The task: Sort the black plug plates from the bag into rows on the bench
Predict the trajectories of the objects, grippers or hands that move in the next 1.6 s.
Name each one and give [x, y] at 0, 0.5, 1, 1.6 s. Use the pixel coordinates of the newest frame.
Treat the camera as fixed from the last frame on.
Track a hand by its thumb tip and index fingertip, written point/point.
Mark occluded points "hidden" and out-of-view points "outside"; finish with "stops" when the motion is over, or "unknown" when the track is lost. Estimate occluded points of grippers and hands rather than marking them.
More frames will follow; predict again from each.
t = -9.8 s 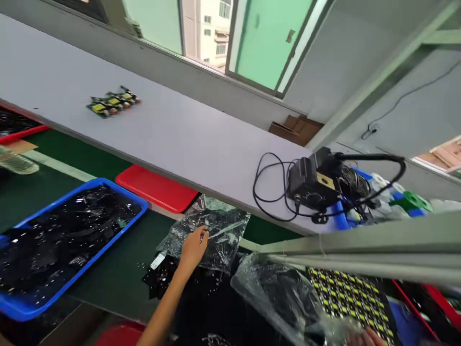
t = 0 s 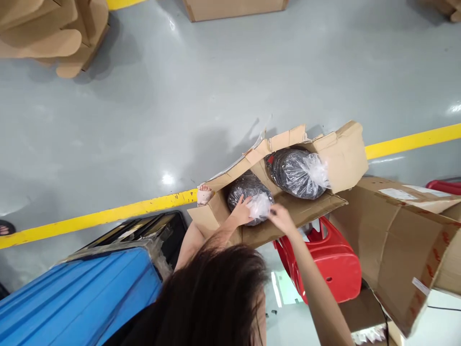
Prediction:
tied bag of black parts: [249, 197] [254, 197] [258, 196] [263, 195]
tied bag of black parts with red patch: [298, 173] [295, 173] [290, 181] [297, 173]
right hand: [273, 200]/[275, 198] [309, 169]/[312, 169] [300, 185]/[303, 181] [318, 183]/[327, 180]

